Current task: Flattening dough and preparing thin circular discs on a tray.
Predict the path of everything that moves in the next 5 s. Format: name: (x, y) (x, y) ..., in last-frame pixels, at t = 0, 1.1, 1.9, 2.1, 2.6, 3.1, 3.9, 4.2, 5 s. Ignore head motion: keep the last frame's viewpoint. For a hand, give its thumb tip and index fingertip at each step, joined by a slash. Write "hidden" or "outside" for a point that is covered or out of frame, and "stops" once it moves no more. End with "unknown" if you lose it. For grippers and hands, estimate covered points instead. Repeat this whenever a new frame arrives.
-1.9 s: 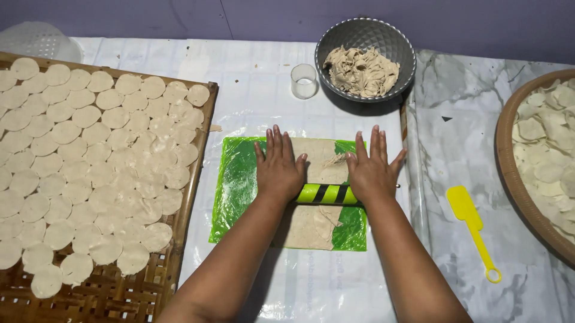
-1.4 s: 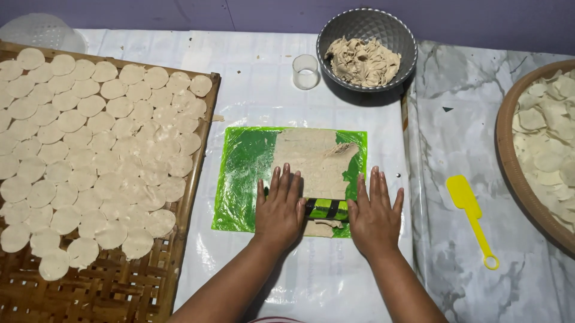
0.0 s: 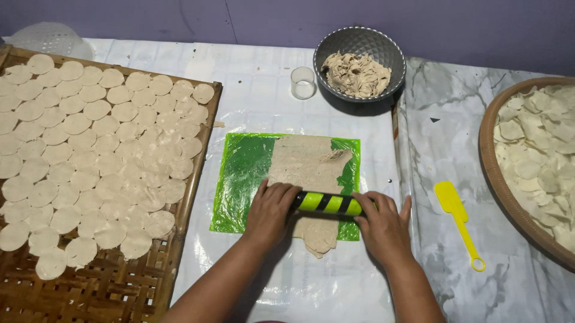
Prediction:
green and black striped rolling pin: (323, 203) (331, 142) (322, 156) (321, 152) (327, 136) (323, 122) (329, 135) (323, 123) (313, 195)
left hand: (302, 214)/(299, 187) (307, 115)/(292, 97) (294, 166)/(295, 142) (298, 149)/(293, 127) (299, 112)/(289, 95) (266, 111)/(256, 90) (301, 113)/(295, 103) (281, 101)/(275, 84) (292, 153)/(275, 128)
right hand: (357, 223)/(355, 197) (360, 122)/(363, 119) (348, 174)/(350, 152) (341, 157)/(356, 137) (352, 115)/(363, 117) (358, 139)/(362, 121) (348, 117)/(361, 123) (351, 145)/(360, 129) (332, 164)/(341, 146)

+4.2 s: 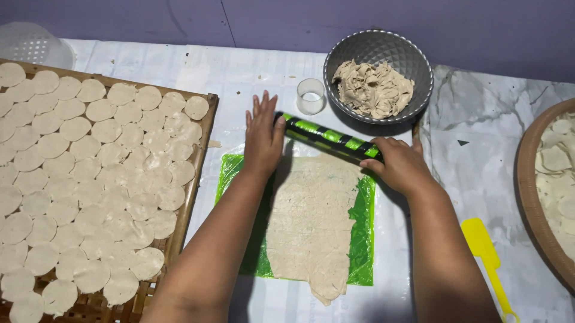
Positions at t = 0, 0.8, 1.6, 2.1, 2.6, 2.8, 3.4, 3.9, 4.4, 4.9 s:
green and black striped rolling pin: (331, 140) (318, 223) (305, 272) (305, 288) (311, 249) (316, 249) (310, 297) (315, 251) (327, 207) (314, 246)
yellow plastic spatula: (491, 266) (491, 266) (491, 266) (491, 266) (491, 266) (491, 266) (491, 266) (491, 266) (491, 266) (476, 259)
left hand: (283, 119)/(276, 97) (295, 176)/(275, 147) (275, 268)/(273, 239) (258, 288)/(264, 262) (283, 224)/(270, 203) (295, 207)/(277, 173) (281, 302)/(271, 263) (294, 253)/(290, 224) (309, 173)/(294, 140) (285, 256)/(284, 230)
right hand: (362, 168)/(373, 147) (339, 188)/(351, 166) (333, 275)/(352, 243) (351, 298)/(346, 264) (343, 229)/(349, 205) (345, 208)/(351, 188) (334, 311)/(352, 270) (341, 267)/(363, 236) (353, 174)/(368, 148) (457, 254)/(476, 231)

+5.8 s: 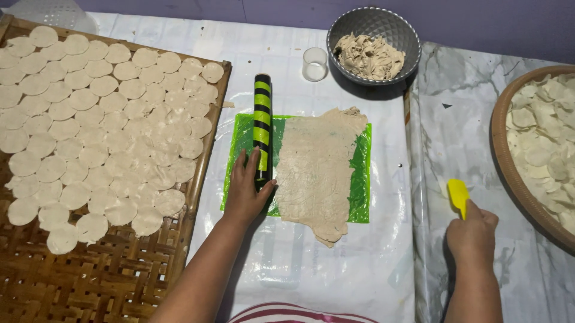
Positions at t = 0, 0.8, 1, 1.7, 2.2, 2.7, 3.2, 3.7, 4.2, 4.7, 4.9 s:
yellow plastic spatula: (466, 214) (328, 218) (355, 221) (377, 253) (408, 229) (382, 196) (395, 153) (352, 113) (417, 124) (383, 117) (374, 111)
beige dough scrap: hidden hidden (324, 228) (328, 228) (351, 224) (353, 172) (351, 178) stops
beige dough scrap: hidden hidden hidden hidden hidden hidden hidden hidden (348, 119) (345, 116) (342, 106)
left hand: (276, 183)/(253, 148) (259, 191)/(249, 167) (260, 192)/(250, 168) (261, 194)/(251, 168) stops
right hand: (461, 219)/(469, 202) (314, 222)/(311, 218) (343, 224)/(340, 219) (358, 247)/(369, 253) (379, 234)/(393, 233) (381, 203)/(380, 179) (388, 160)/(381, 154) (342, 121)/(343, 120) (405, 127)/(404, 128) (366, 113)/(374, 119) (364, 107)/(367, 110)

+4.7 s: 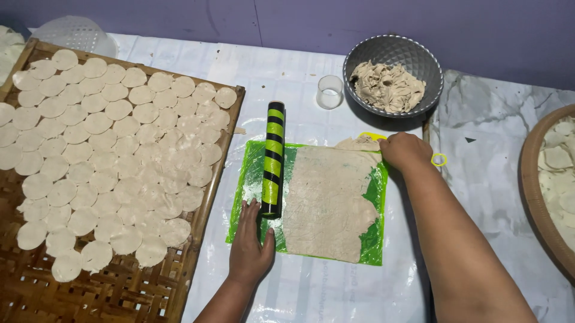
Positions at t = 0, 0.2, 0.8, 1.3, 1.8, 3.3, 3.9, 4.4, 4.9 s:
green and black striped rolling pin: (273, 160) (273, 160) (273, 160) (273, 160) (272, 152) (362, 189) (357, 214) (362, 216) (358, 237)
yellow plastic spatula: (400, 149) (390, 142) (430, 194) (386, 233) (506, 272) (514, 292) stops
beige dough scrap: (358, 144) (355, 133) (386, 201) (363, 207) (365, 209) hidden hidden hidden hidden
left hand: (269, 230)/(256, 204) (268, 230)/(256, 203) (268, 230)/(256, 202) (268, 217)/(247, 193) (283, 177)/(262, 166) (344, 156)/(336, 130) (336, 205)/(329, 177) (342, 167)/(332, 140) (332, 215)/(328, 188)
right hand: (381, 142)/(389, 148) (380, 136)/(382, 138) (408, 194)/(416, 196) (383, 248)/(382, 215) (494, 280)/(504, 258) (381, 159)/(393, 139) (379, 209)/(401, 188) (393, 174)/(405, 156) (384, 221)/(389, 199)

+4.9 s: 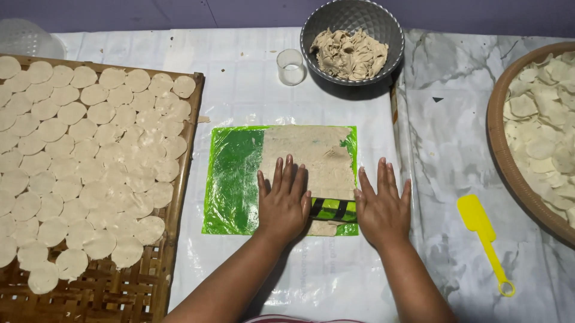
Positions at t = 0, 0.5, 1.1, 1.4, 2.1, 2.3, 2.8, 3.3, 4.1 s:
green and black striped rolling pin: (332, 210) (327, 240) (319, 175) (320, 158) (332, 146) (330, 143) (330, 127) (338, 115) (325, 147)
left hand: (306, 193)/(300, 166) (290, 245)/(297, 219) (288, 177)/(293, 155) (300, 141)/(294, 119) (309, 115)/(296, 91) (300, 137)/(292, 112) (311, 111)/(301, 113) (319, 117)/(307, 108) (301, 126)/(292, 104)
right hand: (358, 192)/(361, 168) (358, 257)/(374, 225) (345, 193)/(354, 170) (343, 148)/(369, 135) (357, 131)/(366, 113) (347, 161)/(361, 140) (350, 115)/(366, 107) (362, 138)/(366, 116) (350, 124)/(364, 104)

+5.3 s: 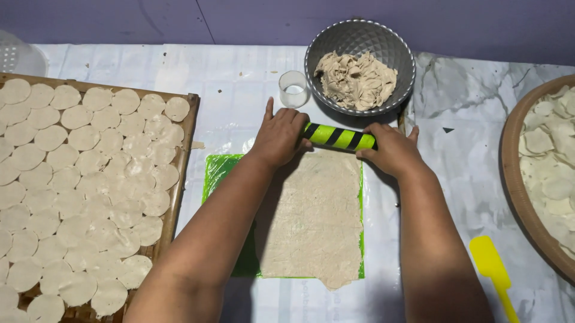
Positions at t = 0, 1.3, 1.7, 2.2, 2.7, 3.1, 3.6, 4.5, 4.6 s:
green and black striped rolling pin: (338, 137) (330, 247) (338, 274) (306, 237) (301, 237) (302, 257) (305, 299) (326, 241) (331, 227)
left hand: (311, 150)/(306, 124) (306, 231)/(297, 201) (303, 284)/(296, 250) (262, 243)/(271, 222) (274, 194)/(253, 168) (267, 237)/(263, 209) (265, 315)/(263, 285) (301, 227)/(294, 200) (302, 198)/(294, 171)
right hand: (357, 163)/(365, 139) (352, 233)/(356, 207) (351, 284)/(361, 251) (344, 256)/(338, 227) (328, 200)/(337, 174) (328, 235)/(335, 208) (335, 306)/(346, 271) (355, 229)/(371, 203) (358, 201)/(369, 176)

